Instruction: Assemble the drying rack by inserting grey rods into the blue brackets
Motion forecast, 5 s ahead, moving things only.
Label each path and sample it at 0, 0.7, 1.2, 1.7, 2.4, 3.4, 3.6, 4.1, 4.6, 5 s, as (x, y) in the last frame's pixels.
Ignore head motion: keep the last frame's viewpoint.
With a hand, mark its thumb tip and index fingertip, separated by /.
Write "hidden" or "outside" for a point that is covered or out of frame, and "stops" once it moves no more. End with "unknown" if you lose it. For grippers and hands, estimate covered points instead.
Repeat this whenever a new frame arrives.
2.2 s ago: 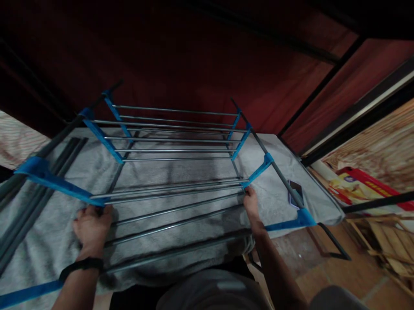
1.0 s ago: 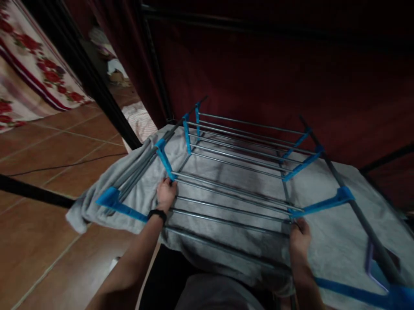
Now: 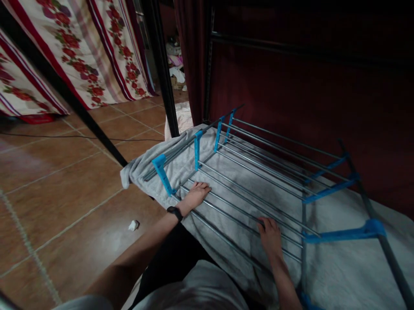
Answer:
grey metal rod: (234, 207) (235, 200) (243, 198) (248, 196) (250, 192) (253, 186) (255, 186) (255, 183) (256, 176) (252, 175)
left hand: (207, 193)/(212, 193) (203, 192)/(206, 189) (209, 191)/(211, 188) (213, 190)/(214, 185) (214, 186)/(216, 182) (215, 173)/(222, 172) (216, 171)/(223, 170) (217, 169)/(224, 169) (221, 162)/(226, 162) (216, 164)/(225, 162)
right hand: (260, 225)/(258, 221) (270, 217)/(264, 210) (279, 211)/(272, 204) (286, 209)/(278, 199) (289, 207)/(282, 199) (291, 213)/(292, 203) (292, 213)/(293, 203) (292, 209)/(293, 197) (293, 204)/(293, 193) (292, 199)/(287, 191)

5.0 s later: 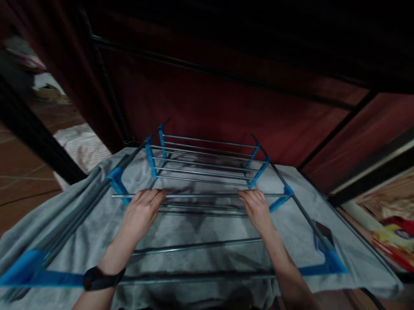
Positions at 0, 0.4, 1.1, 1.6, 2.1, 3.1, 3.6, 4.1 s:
grey metal rod: (202, 195) (203, 192) (197, 191) (198, 194) (200, 197) (202, 218) (206, 218) (207, 212)
left hand: (158, 202)/(168, 194) (159, 198)/(167, 189) (161, 195)/(172, 188) (162, 199)/(172, 193) (139, 206)/(144, 189) (150, 230)/(160, 223) (155, 224)/(167, 214) (153, 215)/(165, 204)
right hand: (242, 200)/(236, 194) (244, 198)/(238, 191) (220, 199)/(213, 191) (221, 199)/(210, 192) (223, 199)/(209, 193) (215, 222)/(204, 219) (222, 220)/(213, 215) (218, 216)/(211, 210)

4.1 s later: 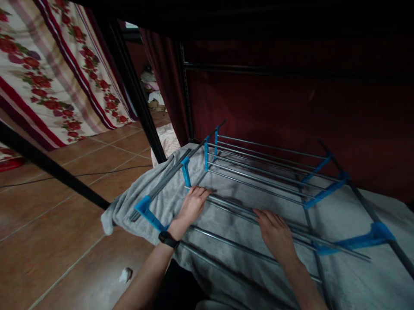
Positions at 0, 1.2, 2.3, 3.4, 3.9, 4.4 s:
grey metal rod: (249, 213) (249, 195) (246, 194) hidden (252, 188) (247, 185)
drying rack with blue brackets: (246, 191) (246, 191) (243, 190) (264, 187) stops
left hand: (204, 198)/(213, 193) (189, 190)/(195, 178) (189, 159)/(192, 164) (291, 205)/(296, 195) (367, 243)/(358, 233) (369, 235)/(352, 234)
right hand: (261, 221)/(254, 212) (265, 210)/(261, 200) (265, 206)/(256, 196) unknown

